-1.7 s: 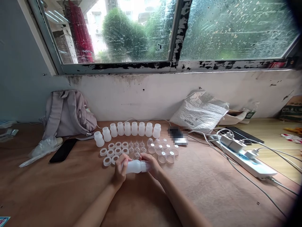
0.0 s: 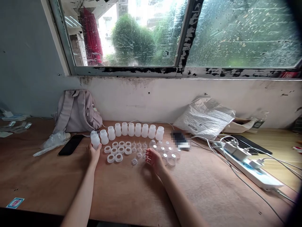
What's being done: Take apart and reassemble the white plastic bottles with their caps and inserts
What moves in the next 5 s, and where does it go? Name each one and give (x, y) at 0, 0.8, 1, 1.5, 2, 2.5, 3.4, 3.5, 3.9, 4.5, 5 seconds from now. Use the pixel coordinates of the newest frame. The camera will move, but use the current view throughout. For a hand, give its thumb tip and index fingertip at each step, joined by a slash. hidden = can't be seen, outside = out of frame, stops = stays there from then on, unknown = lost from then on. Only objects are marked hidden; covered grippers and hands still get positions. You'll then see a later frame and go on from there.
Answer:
white screw collar ring: (119, 158) (119, 158) (120, 157) (129, 159) (127, 157) (132, 158) (135, 155) stops
clear silicone nipple insert: (134, 162) (134, 162) (134, 162) (136, 160) (137, 157) (139, 157) (137, 155) (137, 157) (137, 157) (136, 158) (134, 157)
left hand: (101, 144)/(95, 142) (112, 148)/(112, 150) (122, 153)/(120, 158) (132, 163)/(132, 161) (131, 156)/(132, 156) (136, 158)/(136, 157) (136, 159)/(136, 152) (136, 160)/(137, 153) (137, 161)/(137, 153) (137, 164)/(138, 155) (136, 162)/(136, 153)
right hand: (150, 149)/(148, 151) (140, 163)/(137, 160) (138, 163)/(135, 160) (136, 161)/(135, 159) (137, 158)/(138, 157) (141, 160)/(140, 156) (140, 157)/(139, 154) (139, 157)/(139, 155) stops

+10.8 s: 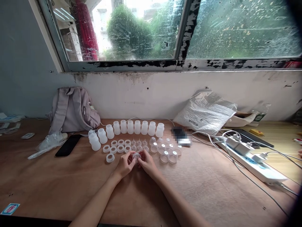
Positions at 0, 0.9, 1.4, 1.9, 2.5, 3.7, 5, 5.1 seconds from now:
white plastic bottle: (102, 136) (102, 136) (102, 136) (102, 136) (102, 136) (102, 136) (137, 155) (137, 154)
white screw collar ring: (136, 157) (135, 156) (135, 157) (135, 158) (131, 154) (136, 153) (144, 147) (143, 147)
clear silicone nipple insert: (136, 156) (135, 156) (135, 157) (135, 157) (134, 154) (139, 153) (146, 149) (146, 149)
left hand: (136, 159)/(137, 155) (134, 159)/(136, 154) (133, 160)/(136, 155) (134, 157)/(136, 156) (131, 152)/(133, 150) (111, 140)/(104, 132) (141, 160)/(137, 146) (141, 159)/(137, 146)
right hand: (138, 158)/(139, 156) (137, 158)/(139, 157) (136, 158)/(139, 158) (137, 157)/(139, 158) (138, 154)/(137, 153) (141, 153)/(142, 155) (149, 148)/(149, 149) (150, 148)/(149, 148)

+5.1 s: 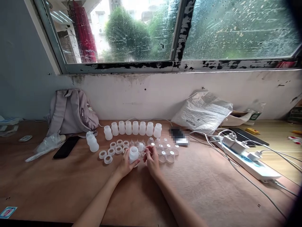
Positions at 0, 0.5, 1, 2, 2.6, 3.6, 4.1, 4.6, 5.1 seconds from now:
white plastic bottle: (134, 154) (132, 157) (131, 160) (130, 162) (134, 160) (136, 171) (135, 170) (134, 161) (127, 159)
white screw collar ring: (141, 148) (140, 150) (139, 153) (139, 155) (140, 153) (142, 157) (140, 157) (140, 152) (133, 149)
clear silicone nipple insert: (143, 149) (144, 148) (143, 152) (143, 153) (143, 151) hidden hidden (141, 149) (135, 145)
clear dome cap: (162, 157) (162, 157) (162, 157) (162, 157) (162, 157) (162, 157) (162, 157) (157, 153) (151, 150)
left hand: (139, 160)/(134, 147) (134, 159)/(133, 148) (132, 159)/(134, 152) (132, 158)/(136, 153) (140, 162)/(138, 153) (140, 167)/(144, 165) (141, 173)/(142, 166) (140, 167)/(135, 153) (132, 157)/(129, 150)
right hand: (147, 148)/(147, 148) (147, 148)/(147, 148) (146, 150)/(145, 150) (145, 149)/(146, 154) (141, 152)/(139, 151) (141, 155)/(138, 152) (137, 153)/(138, 154) (148, 148)/(150, 148) (154, 151)/(155, 148)

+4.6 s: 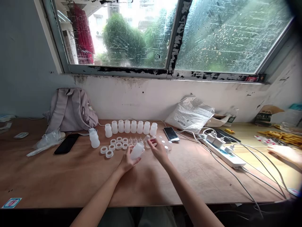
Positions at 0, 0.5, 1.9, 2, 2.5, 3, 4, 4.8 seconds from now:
white plastic bottle: (136, 152) (130, 150) (133, 149) (132, 149) (131, 151) (132, 153) (135, 149) (114, 133)
white screw collar ring: (140, 146) (134, 144) (141, 144) (140, 144) (139, 147) (139, 148) (135, 146) (112, 126)
clear silicone nipple insert: (142, 143) (136, 140) (143, 141) (143, 141) (142, 144) (142, 146) (135, 143) (112, 123)
clear dome cap: (154, 147) (149, 145) (144, 140) (143, 140) (143, 143) (143, 144) (135, 142) (112, 122)
left hand: (141, 158)/(136, 147) (134, 150)/(130, 145) (136, 149)/(133, 146) (136, 150)/(133, 146) (135, 152)/(132, 148) (135, 156)/(132, 150) (137, 155)/(132, 143) (114, 124)/(110, 123)
right hand: (148, 142)/(149, 143) (152, 146)/(153, 143) (146, 139)/(145, 137) (146, 140)/(145, 137) (144, 143)/(143, 142) (144, 145)/(144, 143) (140, 146)/(140, 137) (145, 142)/(144, 140)

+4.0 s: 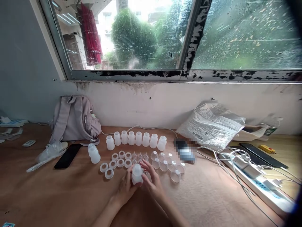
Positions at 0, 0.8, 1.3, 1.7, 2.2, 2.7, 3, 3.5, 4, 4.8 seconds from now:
white plastic bottle: (137, 176) (113, 152) (103, 148) stops
white screw collar ring: (137, 171) (111, 145) (101, 143) stops
clear silicone nipple insert: (137, 168) (110, 141) (100, 140) stops
clear dome cap: (137, 167) (110, 141) (100, 139) stops
white screw collar ring: (128, 164) (128, 164) (128, 164) (128, 164) (128, 163) (137, 163) (139, 166) (144, 169) stops
clear silicone nipple insert: hidden (148, 172) (148, 172) (148, 172) (147, 170) (149, 165) (145, 169) (146, 169) stops
left hand: (139, 183)/(134, 165) (113, 143)/(110, 139) (104, 141)/(99, 139) (103, 140)/(98, 137) (129, 168)/(129, 163) (136, 163)/(137, 161) (137, 165)/(138, 159) (142, 167)/(144, 163) (142, 167)/(145, 163) (144, 170)/(145, 167)
right hand: (143, 174)/(143, 161) (150, 167)/(149, 161) (151, 167)/(149, 164) (150, 168)/(148, 164) (150, 171)/(147, 168) (149, 167)/(151, 167) (145, 172)/(146, 169) (146, 171)/(147, 167) (148, 171)/(146, 168) (147, 169)/(145, 170)

